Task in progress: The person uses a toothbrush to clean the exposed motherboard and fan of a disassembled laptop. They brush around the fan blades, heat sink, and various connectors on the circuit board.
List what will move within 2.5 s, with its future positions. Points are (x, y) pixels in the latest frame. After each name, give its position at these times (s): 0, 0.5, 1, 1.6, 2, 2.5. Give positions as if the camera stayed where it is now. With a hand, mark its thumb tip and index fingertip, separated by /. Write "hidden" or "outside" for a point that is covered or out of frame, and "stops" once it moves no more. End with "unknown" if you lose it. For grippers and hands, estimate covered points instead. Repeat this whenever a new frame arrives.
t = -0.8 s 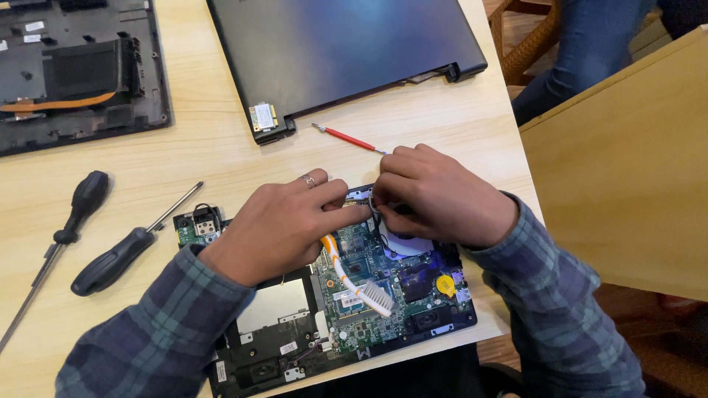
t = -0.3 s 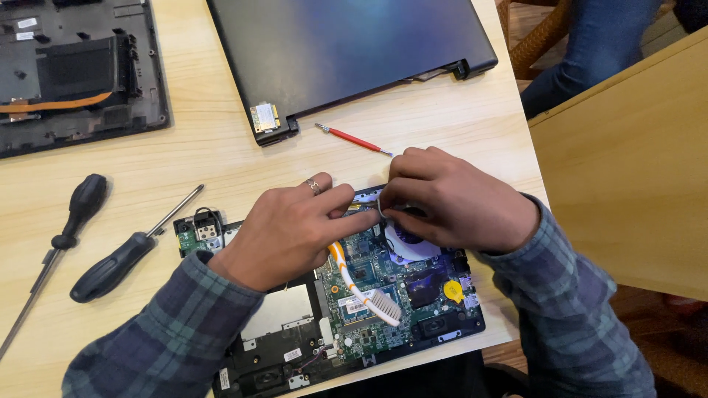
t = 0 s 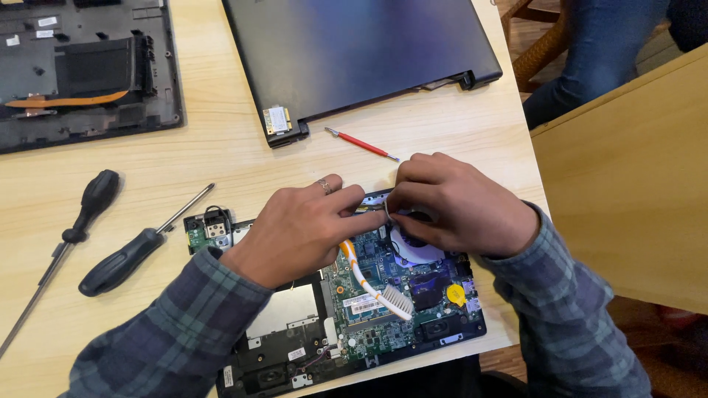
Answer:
left hand: (330, 224)/(376, 221) (319, 218)/(351, 222) (337, 221)/(377, 216) (349, 220)/(384, 216) (327, 213)/(359, 219) (343, 211)/(382, 214)

